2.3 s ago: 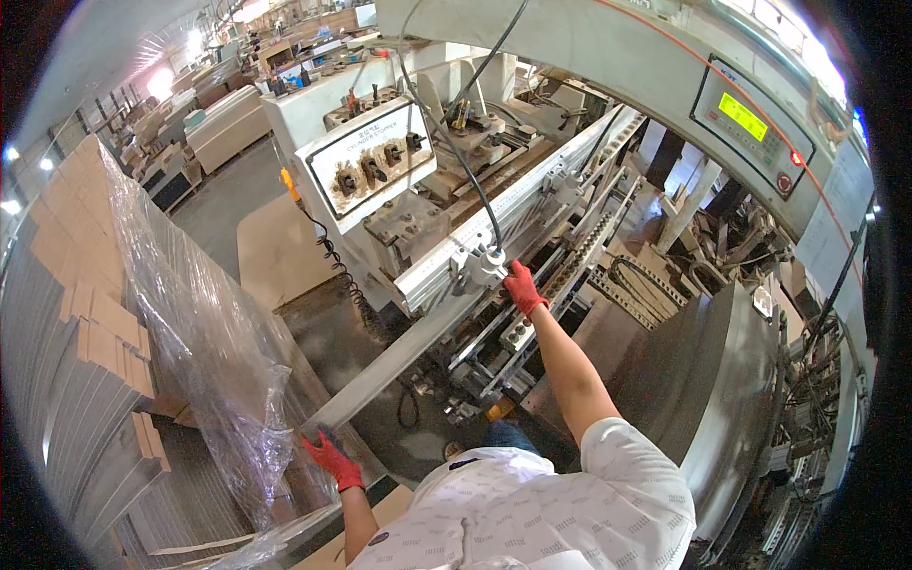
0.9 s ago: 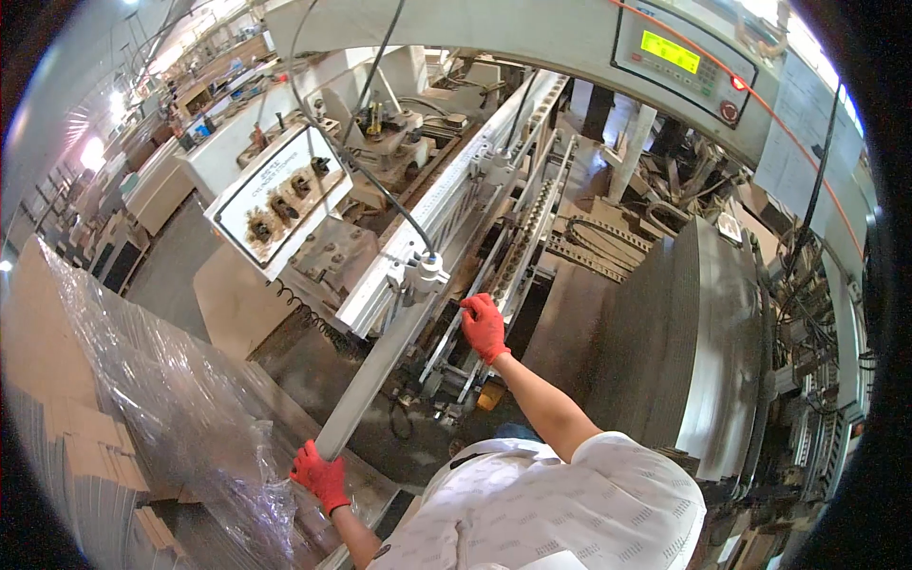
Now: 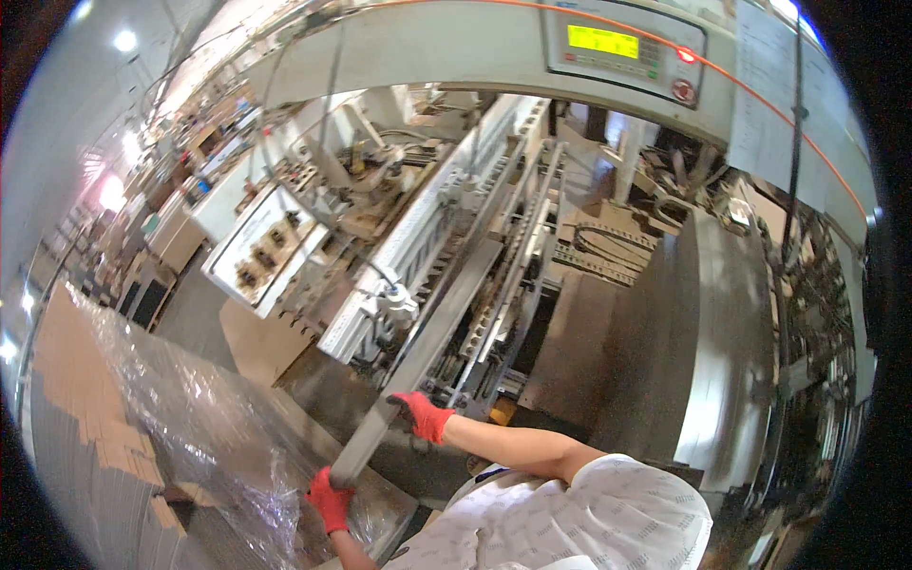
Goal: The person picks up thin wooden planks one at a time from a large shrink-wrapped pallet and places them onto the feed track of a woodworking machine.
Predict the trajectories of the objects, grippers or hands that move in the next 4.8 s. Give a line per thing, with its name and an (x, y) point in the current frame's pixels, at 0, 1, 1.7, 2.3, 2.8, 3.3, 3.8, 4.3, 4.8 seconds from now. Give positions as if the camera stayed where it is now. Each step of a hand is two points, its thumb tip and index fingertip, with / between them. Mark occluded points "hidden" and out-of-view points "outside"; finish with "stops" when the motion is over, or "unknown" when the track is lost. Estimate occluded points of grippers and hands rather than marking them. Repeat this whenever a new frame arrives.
thin grey wooden plank: (418, 362) (669, 333) hidden hidden hidden hidden hidden hidden hidden
thin grey wooden plank: hidden hidden outside outside (400, 437) (395, 373) (391, 362) stops
left hand: (351, 486)/(332, 467) (470, 456)/(453, 427) (162, 504)/(149, 533) (273, 518)/(232, 531) (309, 546)/(291, 536) (316, 499)/(301, 496) (324, 483)/(310, 482) (324, 483)/(309, 484) (352, 467)/(320, 455)
right hand: (389, 398)/(388, 405) (649, 359)/(646, 358) (445, 389)/(434, 381) (413, 440)/(403, 431) (483, 333)/(481, 346) (441, 291)/(456, 277) (449, 292)/(451, 284) (454, 292)/(451, 282) (464, 333)/(456, 319)

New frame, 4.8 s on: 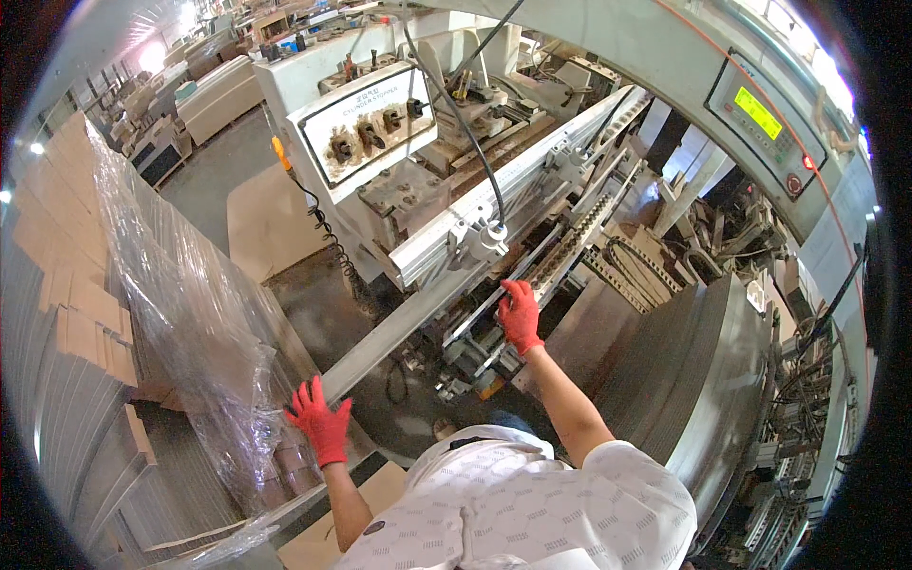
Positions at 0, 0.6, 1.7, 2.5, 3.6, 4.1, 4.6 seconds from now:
thin grey wooden plank: (425, 305) (423, 302) (433, 286) (616, 333) hidden hidden hidden
thin grey wooden plank: hidden hidden hidden hidden hidden (102, 521) (153, 567)
left hand: (343, 402)/(314, 379) (330, 403)/(311, 379) (360, 365)/(345, 337) (500, 405)/(497, 365) (286, 403)/(250, 407) (138, 416)/(118, 463) (203, 534)/(186, 464)
right hand: (506, 299)/(505, 283) (498, 306)/(496, 295) (483, 302)/(481, 295) (606, 321)/(628, 325) (588, 343)/(593, 330) (477, 322)/(470, 313) (470, 322)/(467, 315)

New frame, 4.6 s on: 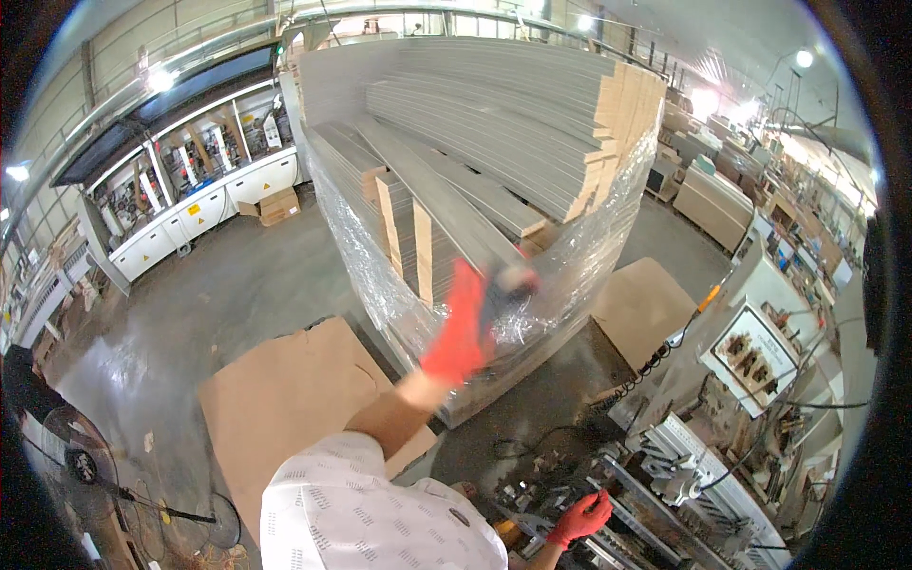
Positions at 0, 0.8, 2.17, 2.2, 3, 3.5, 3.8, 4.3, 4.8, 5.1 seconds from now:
thin grey wooden plank: (442, 204) (587, 479) (612, 456) (612, 456) (619, 465) (618, 460) (616, 455) (616, 455) (599, 527) outside
left hand: (472, 260)/(521, 257) (472, 335)/(473, 326) (507, 365)/(507, 347) (508, 366)/(508, 348) (531, 398)/(554, 381) (531, 394)/(554, 378) (537, 406)/(562, 381) (557, 418)/(581, 398) (518, 461)/(537, 445) (533, 500)/(556, 491)
right hand: (597, 495)/(602, 491) (641, 548)/(634, 546) (651, 516)/(658, 518) (651, 516)/(658, 518) (622, 528)/(625, 528) (621, 524)/(625, 524) (617, 520)/(619, 520) (592, 499)/(591, 496) (581, 493)/(576, 507) outside

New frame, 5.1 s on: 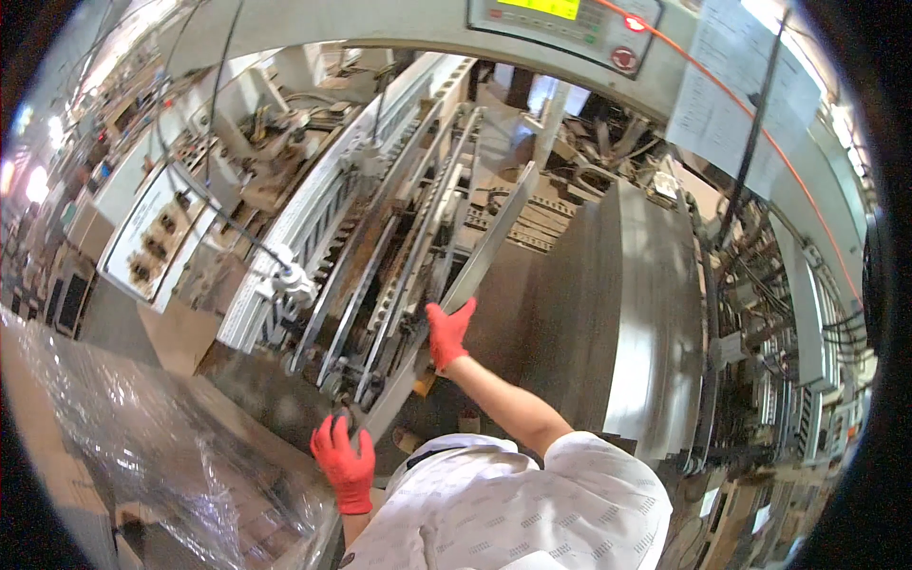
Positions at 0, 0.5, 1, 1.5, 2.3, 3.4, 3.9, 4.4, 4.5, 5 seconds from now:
thin grey wooden plank: (453, 302) (589, 296) hidden hidden hidden hidden hidden hidden hidden hidden
thin grey wooden plank: hidden hidden hidden hidden (314, 411) (304, 341) stops
left hand: (361, 433)/(341, 417) (344, 441)/(325, 421) (193, 497)/(171, 513) (122, 549)/(130, 555) (211, 550)/(195, 524) (249, 489)/(244, 482) (249, 484)/(240, 482) (280, 453)/(251, 439) stops
right hand: (432, 302)/(471, 295) (571, 315)/(583, 301) (505, 324)/(507, 311) (360, 371)/(346, 361) (426, 273)/(413, 275) (354, 276)/(356, 259) (352, 274)/(351, 255) (371, 313)/(365, 305) stops

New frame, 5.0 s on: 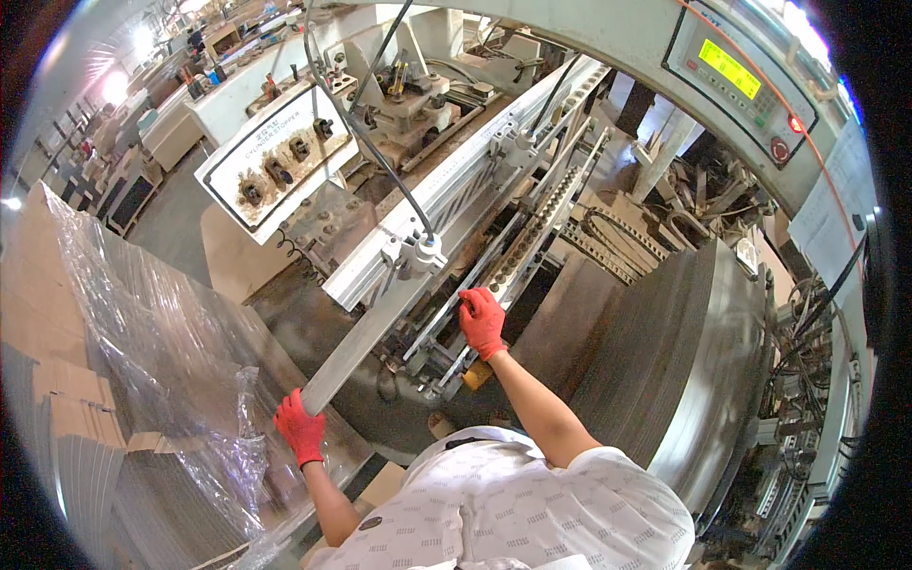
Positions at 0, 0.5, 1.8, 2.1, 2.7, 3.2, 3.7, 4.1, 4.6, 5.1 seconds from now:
thin grey wooden plank: (390, 306) (388, 306) (591, 317) (657, 352) hidden hidden hidden hidden hidden hidden
thin grey wooden plank: hidden hidden hidden hidden hidden hidden hidden hidden (271, 470) (401, 344)
left hand: (317, 412)/(297, 391) (314, 408)/(296, 388) (477, 408)/(473, 365) (447, 434)/(437, 397) (191, 425)/(151, 432) unknown
right hand: (465, 305)/(464, 294) (461, 304)/(460, 295) (575, 306)/(610, 306) (642, 352)/(666, 343) (514, 349)/(521, 330) (435, 360)/(427, 351) (434, 357)/(428, 350) (407, 368)/(401, 365) (419, 418)/(410, 379) (474, 258)/(486, 257)

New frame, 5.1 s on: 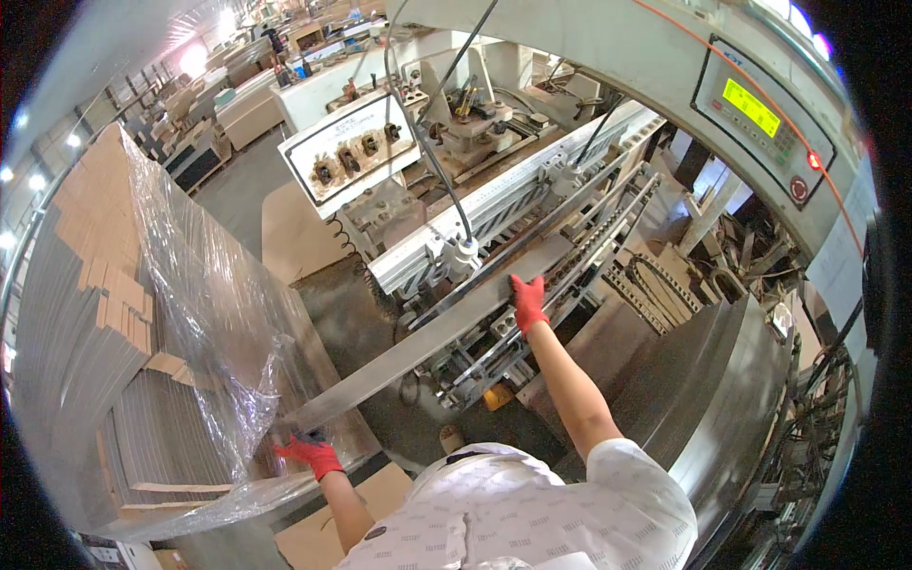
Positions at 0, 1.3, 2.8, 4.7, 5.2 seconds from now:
thin grey wooden plank: (428, 339) (419, 311) (415, 315) hidden hidden
left hand: (277, 433)/(276, 424) (313, 395)/(286, 392) (386, 360)/(374, 331) (404, 381)/(383, 355) (124, 316)/(90, 350)
right hand: (511, 275)/(522, 276) (501, 267)/(503, 259) (397, 399)/(368, 389) (663, 403)/(666, 408) (489, 353)/(481, 338)

